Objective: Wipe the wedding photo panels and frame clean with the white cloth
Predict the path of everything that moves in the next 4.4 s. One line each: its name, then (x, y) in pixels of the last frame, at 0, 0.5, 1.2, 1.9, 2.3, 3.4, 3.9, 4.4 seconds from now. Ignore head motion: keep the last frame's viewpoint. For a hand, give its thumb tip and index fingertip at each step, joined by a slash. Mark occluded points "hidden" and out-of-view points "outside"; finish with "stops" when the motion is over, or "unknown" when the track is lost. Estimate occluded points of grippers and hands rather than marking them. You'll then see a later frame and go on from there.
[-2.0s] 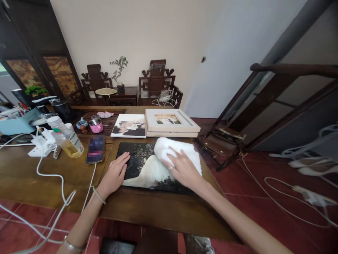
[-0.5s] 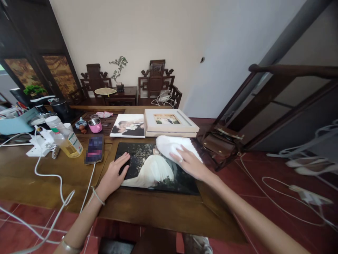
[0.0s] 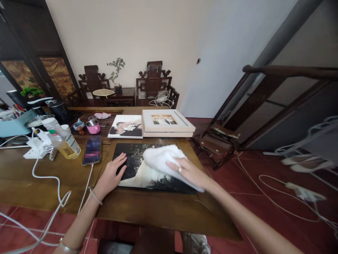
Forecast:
white fluffy cloth: (168, 162) (172, 183) (172, 158) (169, 151) (166, 165) (155, 152) (155, 157) (140, 183)
left hand: (126, 166)/(129, 158) (126, 166)/(130, 158) (126, 166)/(130, 158) (126, 166)/(129, 158) (126, 166)/(130, 158) (126, 166)/(130, 158) (125, 166)/(129, 158) (116, 158)/(122, 149)
right hand: (167, 162)/(167, 170) (168, 199)/(167, 201) (166, 176)/(159, 173) (162, 163)/(156, 161) (163, 182)/(155, 180) (142, 162)/(139, 157) (145, 166)/(143, 162) (140, 213)/(130, 206)

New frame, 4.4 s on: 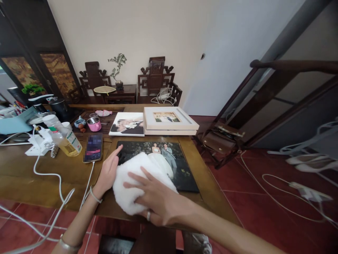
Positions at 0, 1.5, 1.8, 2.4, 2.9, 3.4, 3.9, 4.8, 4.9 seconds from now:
white fluffy cloth: (142, 181) (171, 184) (175, 147) (179, 187) (175, 156) (172, 156) (163, 185) (156, 174) (166, 155)
left hand: (118, 156)/(123, 147) (127, 164)/(132, 157) stops
right hand: (142, 212)/(131, 205) (170, 202)/(164, 197) (168, 147)/(166, 144) (179, 209)/(182, 212) (170, 173)/(163, 170) (164, 171)/(161, 169) (162, 210)/(151, 206) (156, 193)/(147, 189) (157, 163)/(152, 161)

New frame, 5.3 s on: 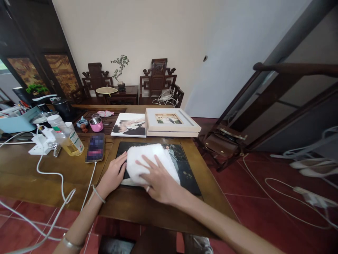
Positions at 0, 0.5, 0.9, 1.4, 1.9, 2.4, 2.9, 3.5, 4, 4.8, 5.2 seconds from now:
white fluffy cloth: (152, 164) (171, 152) (150, 180) (141, 145) (175, 147) (173, 179) (180, 158) (169, 149) (158, 180) (158, 179) (174, 150)
right hand: (146, 185)/(138, 178) (156, 159)/(154, 156) (149, 208)/(139, 201) (133, 149)/(131, 148) (166, 152)/(164, 148) (175, 194)/(170, 188) (174, 166)/(171, 165) (160, 152)/(158, 149) (156, 207)/(148, 203) (156, 198)/(148, 196) (159, 156)/(158, 155)

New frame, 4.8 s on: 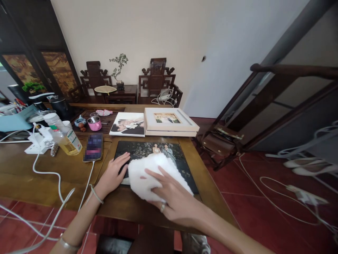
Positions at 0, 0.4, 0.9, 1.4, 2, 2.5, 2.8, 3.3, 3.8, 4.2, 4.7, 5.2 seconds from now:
white fluffy cloth: (157, 178) (172, 149) (145, 149) (153, 184) (150, 149) (176, 147) (173, 184) (172, 146) (168, 165) (176, 163) (165, 149) (155, 183)
left hand: (127, 166)/(133, 157) (127, 165)/(133, 157) (122, 159)/(124, 148) (126, 162)/(128, 152) (128, 167)/(133, 157) stops
right hand: (154, 197)/(147, 196) (157, 156)/(156, 154) (133, 157)/(132, 153) (155, 212)/(145, 207) (138, 155)/(135, 153) (167, 152)/(164, 149) (172, 205)/(171, 209) (160, 152)/(158, 151) (164, 176)/(161, 175) (169, 174)/(167, 177) (155, 154)/(153, 155) (149, 202)/(144, 197)

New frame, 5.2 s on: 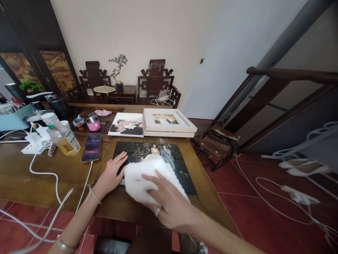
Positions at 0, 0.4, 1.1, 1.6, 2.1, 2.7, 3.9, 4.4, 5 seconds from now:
white fluffy cloth: (154, 183) (153, 150) (166, 155) (158, 161) (139, 148) (173, 162) (164, 156) (173, 162) (178, 150)
right hand: (147, 202)/(142, 198) (142, 161)/(139, 160) (149, 163)/(147, 160) (149, 170)/(144, 169) (129, 151)/(126, 150) (160, 175)/(156, 172) (160, 169)/(158, 170) (165, 173)/(160, 170) (165, 158)/(164, 157)

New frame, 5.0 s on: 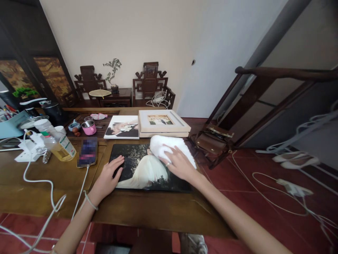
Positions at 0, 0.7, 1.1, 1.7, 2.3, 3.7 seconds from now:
white fluffy cloth: (172, 151) (165, 162) (148, 154) (174, 161) (171, 187) (134, 148)
right hand: (160, 159)/(160, 158) (157, 175)/(155, 174) (137, 168)/(135, 164) (164, 169)/(163, 171) (166, 212)/(165, 215) (126, 149)/(124, 149)

